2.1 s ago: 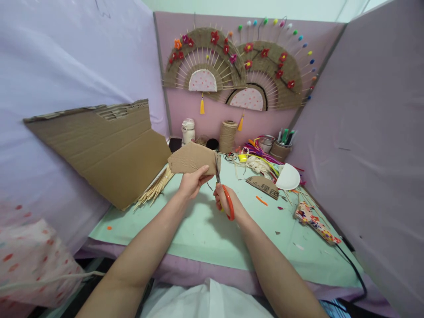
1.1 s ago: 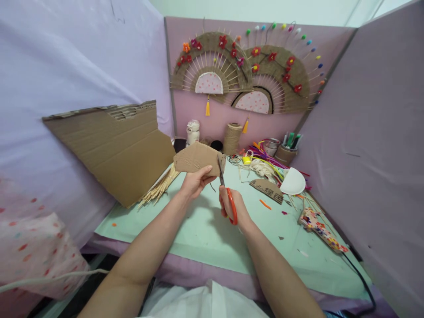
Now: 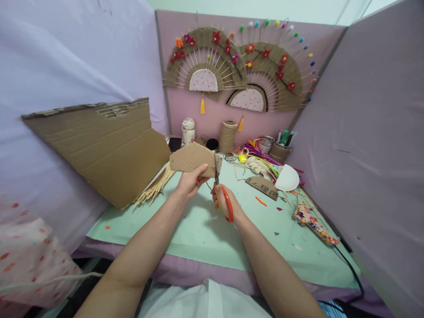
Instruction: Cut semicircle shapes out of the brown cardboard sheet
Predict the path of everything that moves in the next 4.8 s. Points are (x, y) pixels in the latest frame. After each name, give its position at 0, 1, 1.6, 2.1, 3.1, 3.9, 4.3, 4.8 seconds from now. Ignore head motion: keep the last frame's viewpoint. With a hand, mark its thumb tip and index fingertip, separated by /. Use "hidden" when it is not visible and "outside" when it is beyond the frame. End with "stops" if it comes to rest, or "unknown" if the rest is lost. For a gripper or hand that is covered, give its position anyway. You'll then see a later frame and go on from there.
right hand: (215, 184)/(213, 195) (215, 184)/(215, 200) (211, 186)/(219, 200) (216, 186)/(211, 197) (219, 183)/(213, 195) (214, 185)/(217, 199) (215, 185)/(221, 199) (217, 183)/(214, 197)

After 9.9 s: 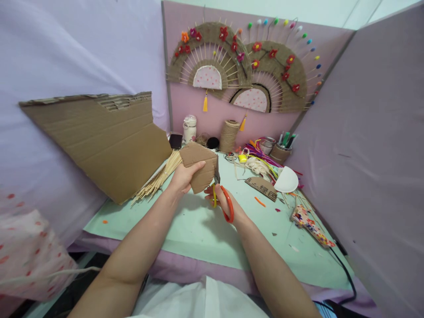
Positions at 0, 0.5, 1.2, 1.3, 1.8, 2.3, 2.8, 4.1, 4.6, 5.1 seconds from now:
brown cardboard semicircle piece: (199, 166) (202, 167) (202, 170) (202, 170) (201, 171) (200, 170) (198, 174) (196, 178) (193, 179) (197, 183)
left hand: (206, 162)/(201, 155) (208, 163)/(205, 157) (209, 166)/(208, 160) (209, 166)/(208, 160) (208, 167)/(207, 160) (205, 164)/(205, 162) (206, 167)/(204, 162) (206, 170)/(206, 165) (204, 170)/(203, 164) (209, 175)/(210, 168)
right hand: (215, 183)/(205, 189) (217, 185)/(210, 189) (216, 185)/(212, 195) (217, 185)/(212, 195) (214, 186)/(214, 199) (213, 185)/(218, 200) (212, 190)/(211, 196) (211, 188)/(218, 203) (209, 190)/(214, 203) (212, 191)/(212, 200)

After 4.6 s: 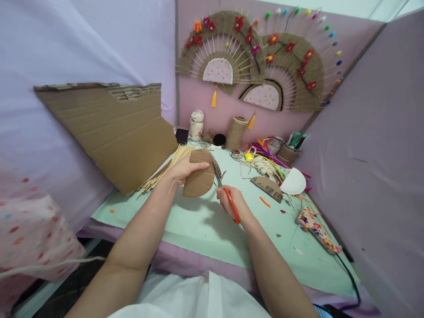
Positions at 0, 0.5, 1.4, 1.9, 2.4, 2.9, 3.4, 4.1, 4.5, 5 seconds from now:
brown cardboard semicircle piece: (200, 174) (203, 179) (201, 180) (201, 179) (202, 181) (202, 181) (201, 182) (200, 182) (200, 181) (199, 186)
left hand: (211, 165)/(211, 160) (216, 171)/(216, 165) (215, 174)/(214, 169) (212, 165)/(211, 165) (215, 168)/(215, 166) (215, 168)/(215, 165) (214, 169)/(213, 167) (213, 163)/(213, 166) (213, 163)/(213, 166) (214, 168)/(213, 171)

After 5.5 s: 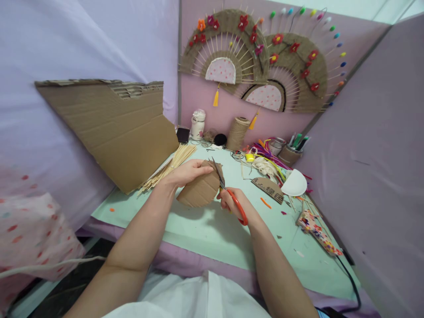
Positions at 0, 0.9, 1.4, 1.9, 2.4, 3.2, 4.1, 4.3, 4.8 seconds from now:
brown cardboard semicircle piece: (200, 186) (200, 184) (201, 186) (200, 187) (200, 187) (197, 186) (198, 189) (197, 189) (212, 180)
scissors with orange and yellow handles: (225, 188) (224, 189) (225, 188) (225, 189) (225, 190) (225, 189) (225, 191) (224, 191) (243, 178)
curved cardboard offcut strip: hidden hidden hidden hidden hidden hidden (221, 174) (223, 176) (242, 179)
left hand: (215, 169)/(214, 173) (214, 166)/(213, 169) (217, 170)/(215, 174) (216, 170)/(214, 175) (217, 171)/(213, 176) (214, 172)/(210, 177) (216, 177)/(211, 181) (216, 177)/(212, 181) (217, 160)/(217, 159)
right hand: (219, 189)/(220, 202) (227, 189)/(215, 200) (220, 193)/(211, 192) (221, 193)/(218, 201) (220, 196)/(224, 203) (220, 194)/(226, 203) (220, 195)/(228, 204) (218, 195)/(228, 204) (235, 174)/(231, 187)

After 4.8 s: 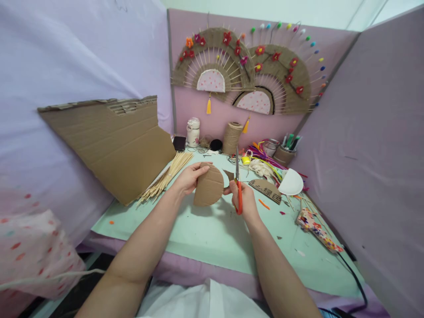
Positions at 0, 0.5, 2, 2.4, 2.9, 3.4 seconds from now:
brown cardboard semicircle piece: (209, 185) (214, 178) (224, 165) (235, 160) (197, 152) (193, 157)
scissors with orange and yellow handles: (238, 181) (241, 181) (258, 178) (269, 179) (235, 181) (224, 202)
left hand: (211, 166)/(212, 164) (207, 161)/(206, 157) (205, 164)/(207, 160) (192, 156)/(190, 155) (194, 158)/(191, 155) (191, 158)/(188, 158)
right hand: (230, 178)/(228, 191) (226, 181)/(235, 187) (242, 174)/(248, 182) (254, 172)/(257, 181) (227, 183)/(231, 187) (227, 210)/(228, 206)

